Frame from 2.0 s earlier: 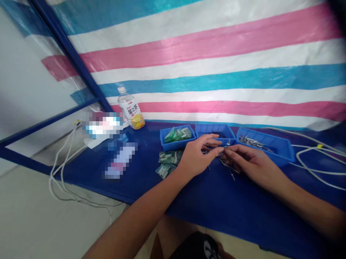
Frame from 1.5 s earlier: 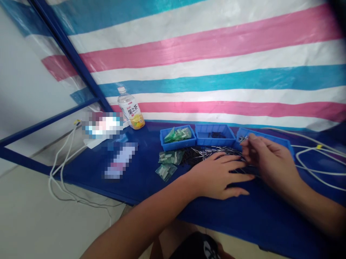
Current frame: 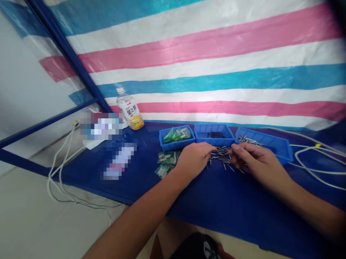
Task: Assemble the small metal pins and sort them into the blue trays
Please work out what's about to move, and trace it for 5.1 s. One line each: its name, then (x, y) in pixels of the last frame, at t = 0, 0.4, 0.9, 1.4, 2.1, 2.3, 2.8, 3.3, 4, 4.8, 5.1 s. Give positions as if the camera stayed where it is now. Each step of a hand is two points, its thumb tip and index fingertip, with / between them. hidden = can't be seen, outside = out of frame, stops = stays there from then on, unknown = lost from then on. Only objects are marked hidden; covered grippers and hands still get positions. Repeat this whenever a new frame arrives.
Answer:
small metal pin: (230, 147) (230, 148) (229, 148) (224, 149) (224, 150) (224, 151) (226, 150) (225, 152) (223, 151) (223, 150) (227, 145)
left hand: (211, 153)/(218, 151) (208, 148)/(215, 145) (207, 142)/(213, 141) (222, 151)/(224, 150) (223, 154)/(227, 146) (226, 156)/(226, 147) (224, 153)/(226, 146) (226, 155)/(228, 150) (223, 156)/(212, 155) (223, 153)/(224, 142) (221, 156)/(221, 150)
right hand: (232, 147)/(230, 157) (231, 147)/(229, 157) (230, 148)/(228, 157) (229, 151)/(225, 150) (225, 158)/(226, 156) (226, 159)/(226, 156) (229, 155)/(230, 152) (225, 158)/(226, 154) (228, 153)/(227, 149) (224, 158)/(219, 155) (226, 152)/(223, 154)

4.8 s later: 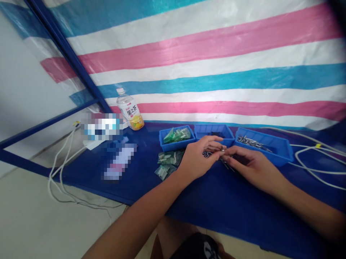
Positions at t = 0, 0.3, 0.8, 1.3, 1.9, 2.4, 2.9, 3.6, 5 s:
small metal pin: (223, 150) (227, 145) (233, 138) (245, 133) hidden hidden hidden hidden hidden
left hand: (223, 154)/(224, 142) (221, 156)/(221, 150) (215, 160)/(219, 159) (212, 158)/(216, 158) (214, 159)/(217, 159) (219, 153)/(224, 150) (221, 154)/(227, 148) (222, 153)/(226, 151) (219, 149)/(217, 138)
right hand: (224, 158)/(219, 155) (226, 152)/(223, 154) (230, 145)/(229, 150) (240, 138)/(237, 142) (237, 139)/(234, 146) (229, 152)/(226, 150) (226, 157)/(225, 153) (227, 154)/(229, 151) (228, 152)/(228, 146)

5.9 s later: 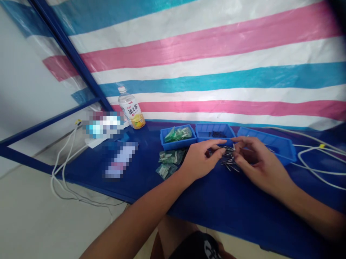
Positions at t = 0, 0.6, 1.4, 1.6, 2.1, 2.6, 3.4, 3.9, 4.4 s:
small green plastic bag of parts: (166, 170) (166, 170) (166, 170) (166, 170) (166, 170) (171, 165) (179, 156) (222, 142) (237, 139)
small green bag with white pieces: (170, 157) (170, 157) (170, 157) (170, 157) (170, 157) hidden hidden (206, 144) (215, 155)
small metal pin: (228, 145) (226, 147) (220, 148) (224, 148) (246, 135) hidden hidden hidden hidden
left hand: (226, 152)/(228, 143) (225, 151)/(228, 146) (221, 156)/(220, 140) (222, 151)/(222, 134) (222, 163)/(221, 150) (196, 149)/(197, 143) (170, 163)/(176, 159) (210, 145)/(215, 140) (223, 148)/(222, 137)
right hand: (233, 155)/(231, 144) (229, 155)/(228, 149) (233, 157)/(220, 146) (230, 155)/(223, 151) (248, 135)/(240, 144) (238, 156)/(233, 155) (241, 171)/(231, 166) (236, 153)/(231, 129) (239, 141)/(239, 139)

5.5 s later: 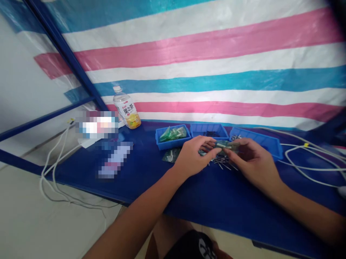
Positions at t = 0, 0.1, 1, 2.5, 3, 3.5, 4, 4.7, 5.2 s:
small green bag with white pieces: (207, 154) (207, 154) (207, 154) (205, 153) (216, 147) (219, 150) (219, 150) (215, 146) (222, 142)
left hand: (220, 151)/(217, 143) (225, 156)/(219, 140) (221, 152)/(219, 147) (195, 138)/(198, 135) (213, 152)/(215, 137) (218, 159)/(220, 144) (220, 159)/(219, 146) (215, 152)/(213, 140) (212, 145)/(212, 139)
right hand: (226, 151)/(230, 147) (226, 152)/(229, 148) (227, 149)/(231, 147) (214, 170)/(205, 161) (226, 158)/(222, 153) (222, 156)/(223, 144) (221, 157)/(220, 149) (220, 152)/(217, 145) (224, 147)/(225, 141)

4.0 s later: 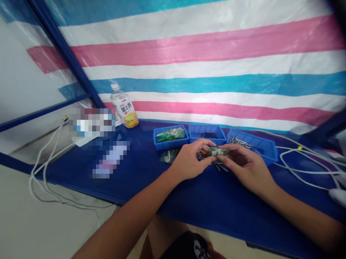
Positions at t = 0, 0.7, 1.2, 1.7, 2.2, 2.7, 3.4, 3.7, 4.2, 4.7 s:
small green bag with white pieces: (217, 152) (213, 148) (220, 144) (208, 147) (211, 149) (223, 147) (180, 133) (180, 133) (176, 132) (176, 132)
left hand: (218, 160)/(217, 148) (212, 154)/(211, 141) (210, 147)/(210, 141) (212, 151)/(212, 146) (211, 154)/(210, 143) (210, 149)/(211, 146) (178, 133)/(181, 127) (179, 135)/(180, 129) (212, 150)/(219, 142) (214, 142)/(215, 137)
right hand: (219, 158)/(218, 150) (217, 154)/(215, 147) (222, 149)/(223, 143) (220, 153)/(217, 148) (216, 156)/(215, 152) (221, 149)/(226, 151) (215, 166)/(211, 164) (209, 166)/(202, 158) (212, 159)/(210, 162) (222, 153)/(219, 153)

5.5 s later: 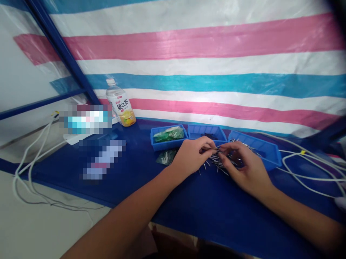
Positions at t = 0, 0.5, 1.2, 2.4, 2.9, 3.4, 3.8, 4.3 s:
small metal pin: (217, 149) (220, 152) (220, 150) (214, 147) (228, 137) hidden hidden hidden
left hand: (216, 151)/(217, 150) (216, 155)/(219, 145) (219, 152)/(224, 148) (219, 150)/(211, 145) (221, 161)/(217, 153) (215, 167)/(217, 163) (209, 158)/(213, 159) (216, 154)/(220, 149)
right hand: (222, 156)/(220, 149) (219, 158)/(221, 155) (222, 154)/(221, 152) (217, 158)/(215, 160) (227, 145)/(222, 152) (235, 148)/(229, 161) (229, 153)/(227, 160) (223, 157)/(221, 154)

